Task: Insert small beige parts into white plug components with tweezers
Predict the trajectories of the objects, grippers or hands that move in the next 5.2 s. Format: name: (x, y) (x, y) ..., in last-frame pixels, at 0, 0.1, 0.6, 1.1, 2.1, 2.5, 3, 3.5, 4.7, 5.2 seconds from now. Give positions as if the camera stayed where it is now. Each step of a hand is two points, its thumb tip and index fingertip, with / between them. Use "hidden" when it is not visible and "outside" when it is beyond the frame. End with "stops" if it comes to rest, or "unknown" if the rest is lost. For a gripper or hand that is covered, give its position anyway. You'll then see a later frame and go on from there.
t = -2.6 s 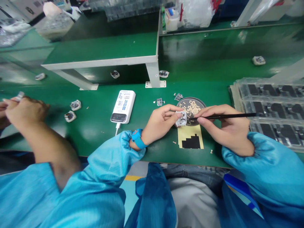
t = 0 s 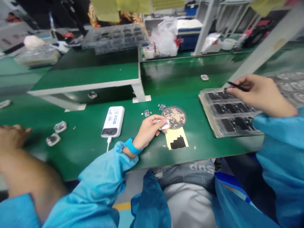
black tweezers: (238, 87) (223, 99) (179, 114) (182, 112) (179, 112) (179, 112) (180, 113) (180, 114) (179, 114) (177, 112)
white plug housing: (165, 124) (165, 125) (166, 130) (164, 127) (165, 118) stops
small grey insert: hidden (207, 105) (167, 119) (169, 115) (166, 118) stops
left hand: (169, 120)/(166, 120) (169, 119)/(168, 120) (172, 123)/(170, 128) (165, 115)/(169, 119) (168, 123)/(166, 111) (169, 123)/(166, 111) (169, 123)/(167, 111) (169, 123)/(167, 111) (170, 122)/(169, 122) (170, 121)/(169, 124)
right hand: (227, 91)/(233, 87) (206, 100)/(209, 97) (167, 121)/(166, 112) (171, 114)/(172, 114) (169, 117)/(174, 124) (167, 121)/(172, 114) (168, 121)/(168, 112) (167, 120)/(168, 113) (168, 120)/(170, 119) (168, 119)/(172, 119)

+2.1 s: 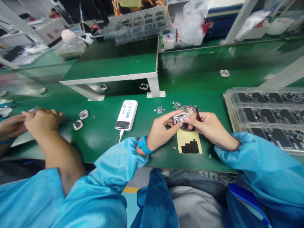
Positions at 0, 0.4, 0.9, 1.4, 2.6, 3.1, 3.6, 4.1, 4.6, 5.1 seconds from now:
black tweezers: (198, 115) (198, 114) (198, 116) (198, 117) (197, 116) (195, 113) (198, 112) (201, 118) (196, 113) (196, 122)
white plug housing: (180, 118) (181, 118) (182, 118) (182, 118) (184, 120) (183, 119) (188, 118) (189, 120) (185, 115) (183, 119)
left hand: (183, 125)/(182, 111) (184, 125)/(182, 110) (185, 126)/(183, 111) (185, 125)/(183, 111) (185, 124)/(183, 123) (186, 123)/(184, 126) (187, 125)/(186, 131) (186, 126)/(188, 122) (184, 121)/(184, 119) (181, 123)/(185, 120)
right hand: (184, 118)/(189, 126) (182, 122)/(188, 115) (183, 123)/(184, 113) (182, 122)/(183, 113) (183, 121)/(185, 121) (183, 120)/(187, 120) (186, 121)/(191, 123) (185, 123)/(187, 123) (182, 117)/(187, 119) (187, 124)/(186, 121)

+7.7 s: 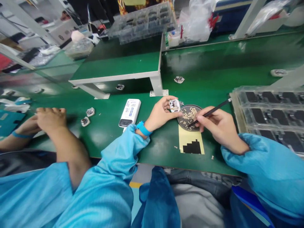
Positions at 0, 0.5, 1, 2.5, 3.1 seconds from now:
black tweezers: (209, 113) (197, 126) (196, 127) (216, 119) (217, 117)
white plug housing: (174, 105) (171, 117) (176, 118) (181, 120) (182, 116)
left hand: (183, 116)/(175, 101) (185, 120)/(180, 111) (185, 114)/(183, 111) (188, 119)/(185, 115) (188, 114)/(187, 110)
right hand: (196, 118)/(197, 118) (190, 135)/(189, 134) (189, 135)/(189, 135) (197, 121)/(197, 119) (198, 121)/(198, 117)

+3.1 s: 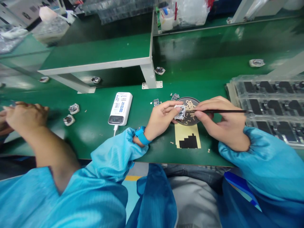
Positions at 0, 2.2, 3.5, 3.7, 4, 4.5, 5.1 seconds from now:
black tweezers: (216, 111) hidden (207, 103) (206, 104) (207, 105) (209, 107) (211, 119)
white plug housing: (180, 112) (180, 113) (187, 108) (187, 108) (187, 107) (189, 109) (188, 110)
left hand: (184, 108)/(184, 104) (182, 104)/(182, 107) (190, 116)/(188, 101) (190, 115)/(189, 101) (189, 114)/(187, 100) (192, 117)/(190, 102) (193, 119)/(190, 102)

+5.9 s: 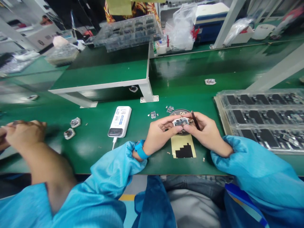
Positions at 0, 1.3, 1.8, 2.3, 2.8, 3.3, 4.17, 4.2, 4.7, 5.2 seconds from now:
black tweezers: (195, 121) (196, 117) (194, 124) (193, 122) (196, 118) (202, 114) (189, 131) (188, 131) (202, 123) (201, 125)
white plug housing: (181, 122) (183, 120) (178, 122) (177, 120) (177, 90) (156, 87) stops
white plug housing: (210, 82) (210, 82) (210, 82) (210, 82) (210, 82) (202, 83) (172, 134) stops
left hand: (183, 129)/(182, 116) (178, 124)/(182, 117) (177, 125)/(182, 118) (172, 122)/(176, 115) (173, 91)/(173, 86) (198, 88)/(195, 85) (175, 131)/(178, 127) (175, 131)/(178, 127) (177, 132)/(179, 129) (177, 133)/(179, 129)
right hand: (183, 127)/(183, 116) (181, 122)/(182, 115) (184, 126)/(183, 123) (185, 124)/(183, 122) (189, 118)/(186, 118) (196, 113)/(193, 123) (182, 140)/(182, 138) (182, 140)/(183, 138) (189, 130)/(189, 128) (187, 131)/(186, 130)

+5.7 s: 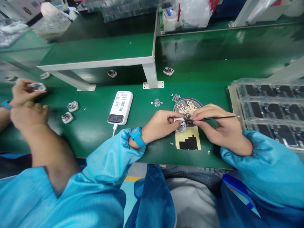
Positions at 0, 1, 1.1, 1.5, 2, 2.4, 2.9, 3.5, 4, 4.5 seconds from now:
black tweezers: (213, 118) (210, 110) (208, 112) (267, 119) outside outside outside (248, 99) (205, 113) (211, 118)
white plug housing: (180, 125) (179, 120) (177, 118) (181, 106) (194, 115) (196, 119) (198, 127) (198, 142) (185, 133) (184, 130)
small grey insert: hidden hidden hidden hidden hidden hidden hidden (230, 113) (189, 115) (189, 114)
left hand: (182, 123)/(185, 120) (181, 114)/(185, 112) (179, 112)/(183, 110) (174, 101)/(178, 96) (188, 112)/(184, 109) (190, 116)/(186, 112) (194, 122)/(189, 118) (197, 126)/(194, 124) (192, 121)/(186, 125) (188, 116)/(181, 126)
right hand: (195, 123)/(192, 122) (196, 117)/(197, 114) (196, 118)/(196, 116) (272, 103)/(263, 126) outside outside outside (229, 105)/(218, 105) (195, 113)/(187, 105) (196, 117)/(194, 114)

